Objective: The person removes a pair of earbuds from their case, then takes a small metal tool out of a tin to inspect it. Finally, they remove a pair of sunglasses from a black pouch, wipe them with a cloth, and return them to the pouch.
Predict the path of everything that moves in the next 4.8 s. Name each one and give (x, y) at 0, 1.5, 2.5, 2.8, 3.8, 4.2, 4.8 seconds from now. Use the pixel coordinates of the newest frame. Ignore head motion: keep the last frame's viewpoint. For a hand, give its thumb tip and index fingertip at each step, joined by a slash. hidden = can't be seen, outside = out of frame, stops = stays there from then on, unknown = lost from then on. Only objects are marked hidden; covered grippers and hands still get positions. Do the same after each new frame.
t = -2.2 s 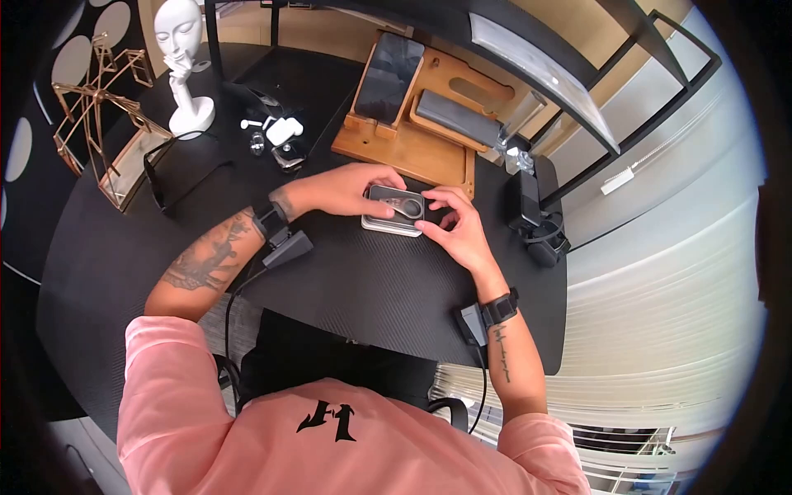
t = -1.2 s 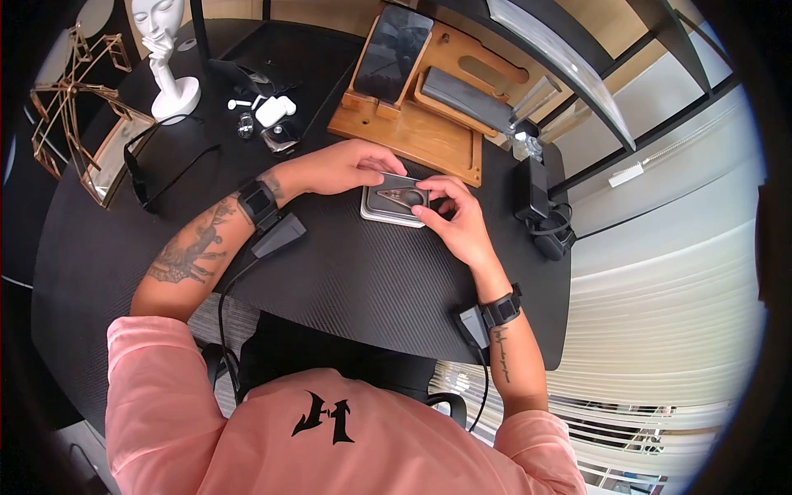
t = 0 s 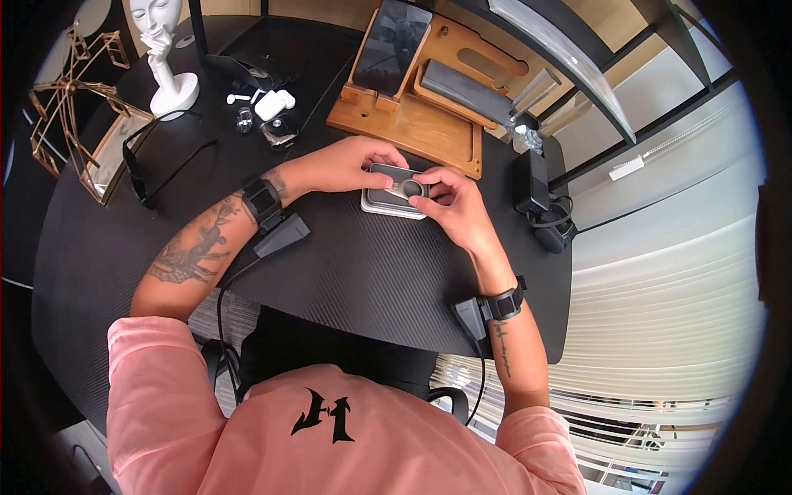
small metal tin base with dark foam insert: (397, 187) (397, 189) (400, 183) (400, 182) (457, 153) (442, 162) (419, 182)
white magnetic power bank: (391, 205) (391, 205) (396, 205) (395, 205) (403, 205) (379, 157) (355, 152)
small pointed metal tool with ring: (403, 188) (399, 190) (401, 184) (401, 183) (460, 154) (446, 163) (421, 182)
left hand: (390, 186)/(404, 171) (391, 170)/(396, 168) (388, 209)/(417, 127) (389, 209)/(416, 128) (396, 238)/(421, 195) (397, 169)/(400, 127) (421, 205)/(421, 150)
right hand: (412, 201)/(417, 182) (405, 221)/(420, 162) (405, 213)/(428, 159) (406, 213)/(430, 162) (454, 174)/(476, 156) (448, 176)/(473, 150) (428, 197)/(441, 155)

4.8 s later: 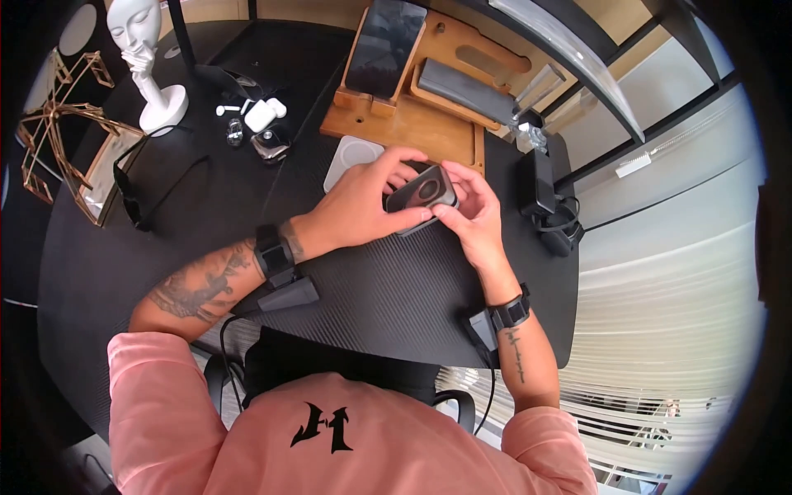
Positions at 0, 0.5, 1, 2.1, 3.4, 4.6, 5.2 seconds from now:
small metal tin base with dark foam insert: (422, 193) (409, 183) (423, 201) (434, 197) (435, 196) (405, 135) (384, 143)
silver tin lid: (418, 223) (438, 190) hidden hidden hidden (424, 184) (422, 193)
small pointed metal tool with ring: (423, 193) (413, 184) (426, 199) (437, 194) (438, 192) (406, 134) (386, 142)
left hand: (424, 219)/(422, 159) (418, 210)/(414, 160) (409, 199)/(421, 152) (413, 207)/(429, 162) (413, 196)/(426, 164) (377, 127)/(389, 119) (368, 119)/(372, 108)
right hand: (431, 209)/(444, 162) (457, 183)/(458, 167) (442, 196)/(433, 196) (454, 188)/(446, 188) (456, 187)/(446, 186) (437, 201)/(444, 182) (425, 220)/(438, 213)

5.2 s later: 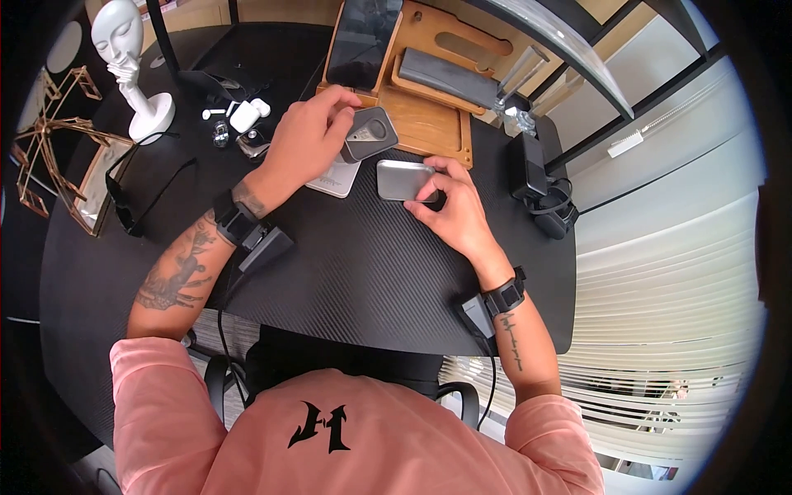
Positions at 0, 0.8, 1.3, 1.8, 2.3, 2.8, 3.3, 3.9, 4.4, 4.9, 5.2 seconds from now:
small metal tin base with dark foam insert: (365, 134) (342, 144) (349, 147) (375, 172) (386, 186) (397, 187) stops
silver tin lid: (407, 181) (408, 180) (409, 180) (429, 179) (439, 180) (454, 181) (454, 181) (454, 181) (444, 180) (442, 153) (440, 161)
white magnetic power bank: (334, 174) (334, 174) (347, 173) (373, 191) (383, 203) (379, 194) (377, 201) (383, 203) stops
small pointed metal tool with ring: (368, 132) (342, 143) (347, 143) (379, 172) (390, 186) (400, 188) stops
left hand: (347, 111)/(352, 99) (318, 138)/(327, 117) (347, 175)/(348, 113) (357, 203)/(395, 134) (368, 208)/(412, 141) (358, 210)/(402, 137) (363, 212)/(405, 138) (361, 214)/(381, 167) (363, 218)/(382, 169) stops
right hand: (412, 208)/(426, 201) (413, 207)/(427, 196) (413, 207)/(426, 193) (419, 196)/(431, 176) (424, 190)/(434, 168) (403, 216)/(409, 175) (399, 217)/(403, 176) (400, 225)/(403, 179) (437, 194)/(438, 182) (448, 173)/(454, 168) (451, 167)/(458, 165)

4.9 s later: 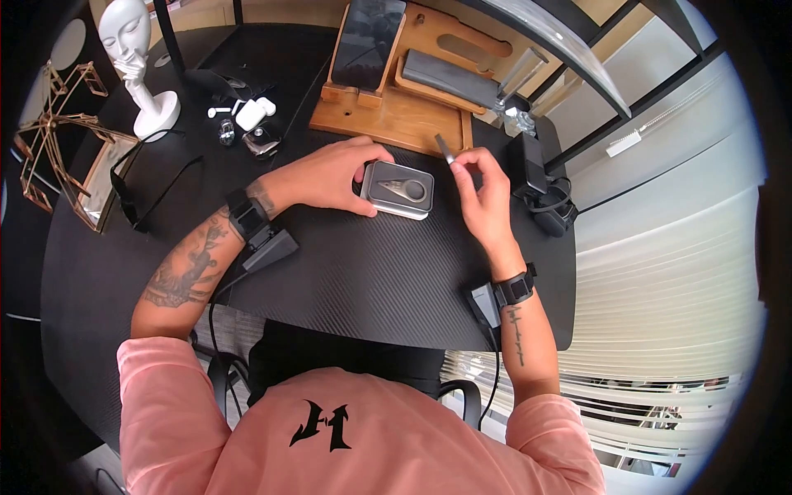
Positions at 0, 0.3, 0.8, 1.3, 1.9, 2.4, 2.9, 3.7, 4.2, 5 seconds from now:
silver tin lid: (445, 151) (444, 158) (442, 199) stops
small pointed metal tool with ring: (403, 188) (405, 188) (406, 186) (408, 191) (421, 182) (417, 181) (411, 181) (410, 183) stops
left hand: (372, 214)/(390, 165) (373, 214)/(391, 164) (374, 216)/(391, 165) (378, 217)/(394, 168) (379, 219)/(394, 167) (378, 216)/(393, 165) (380, 216)/(394, 166) (379, 217)/(394, 167) (379, 218)/(395, 167) (387, 180)/(392, 166)
right hand: (451, 170)/(457, 166) (454, 165)/(461, 163) (424, 200)/(431, 193) (415, 206)/(435, 202) (430, 182)/(441, 182) (422, 192)/(430, 180) (418, 197)/(426, 184) (418, 199)/(427, 189) (418, 201)/(428, 190) (419, 197)/(420, 179)

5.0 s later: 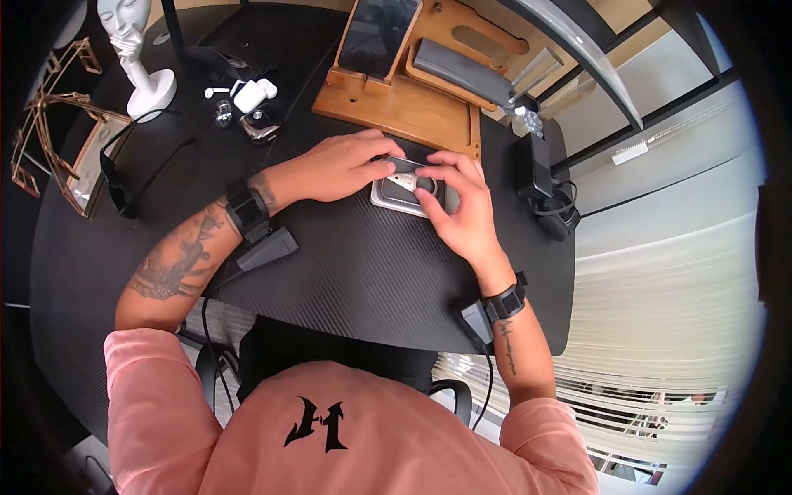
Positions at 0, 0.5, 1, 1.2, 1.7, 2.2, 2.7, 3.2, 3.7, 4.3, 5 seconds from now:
small metal tin base with dark foam insert: (410, 183) (408, 183) (408, 185) (409, 183) (410, 187) (411, 190) (409, 191) (410, 190) (418, 159) (419, 170) (421, 172)
white magnetic power bank: (401, 198) (401, 198) (401, 198) (401, 198) (401, 198) (401, 198) (397, 203) (399, 201) (414, 165) (417, 173) (420, 173)
small pointed metal tool with ring: (411, 182) (410, 182) (411, 182) (411, 182) (415, 184) (413, 190) (412, 191) (413, 190) (422, 158) (422, 170) (423, 171)
left hand: (391, 174)/(397, 158) (387, 172)/(393, 159) (389, 173)/(392, 158) (388, 170)/(391, 157) (389, 170)/(394, 159) (389, 170)/(390, 162) (388, 164)/(389, 157) (388, 164)/(389, 159) (398, 158)/(401, 146) (407, 178)/(407, 167) (410, 177)/(404, 171)
right hand: (423, 193)/(426, 175) (421, 194)/(424, 173) (419, 196)/(426, 176) (417, 195)/(423, 173) (423, 195)/(430, 175) (423, 204)/(424, 180) (408, 217)/(413, 179) (408, 217)/(414, 180) (425, 190)/(458, 131) (426, 190)/(442, 135) (429, 187)/(441, 137)

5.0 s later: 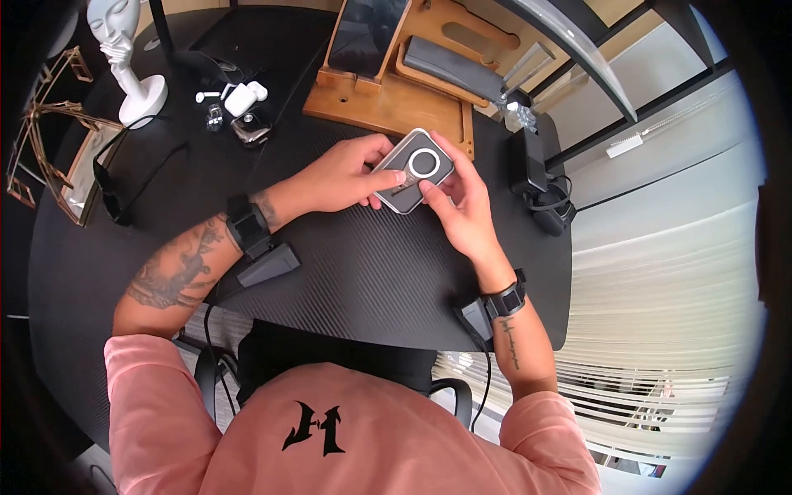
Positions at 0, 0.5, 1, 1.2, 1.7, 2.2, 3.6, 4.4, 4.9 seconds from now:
small metal tin base with dark foam insert: (413, 171) (410, 172) (411, 171) (411, 171) (393, 141) (395, 174) (403, 178) (401, 173) (405, 166)
silver tin lid: hidden hidden hidden hidden (442, 191) (465, 165) (412, 174) (405, 164) (408, 158)
white magnetic power bank: (412, 172) (409, 174) (410, 173) (410, 172) (393, 152) (390, 190) (389, 188) (391, 184) (398, 179)
small pointed metal tool with ring: (416, 170) (414, 171) (414, 170) (414, 170) (393, 136) (398, 174) hidden hidden hidden
left hand: (403, 176)/(397, 170) (407, 163)/(401, 167) (407, 163)/(400, 169) (407, 163)/(400, 169) (383, 126)/(390, 146) (391, 151)/(395, 172) (378, 134)/(392, 155) (381, 140)/(403, 139) (392, 155)/(401, 139)

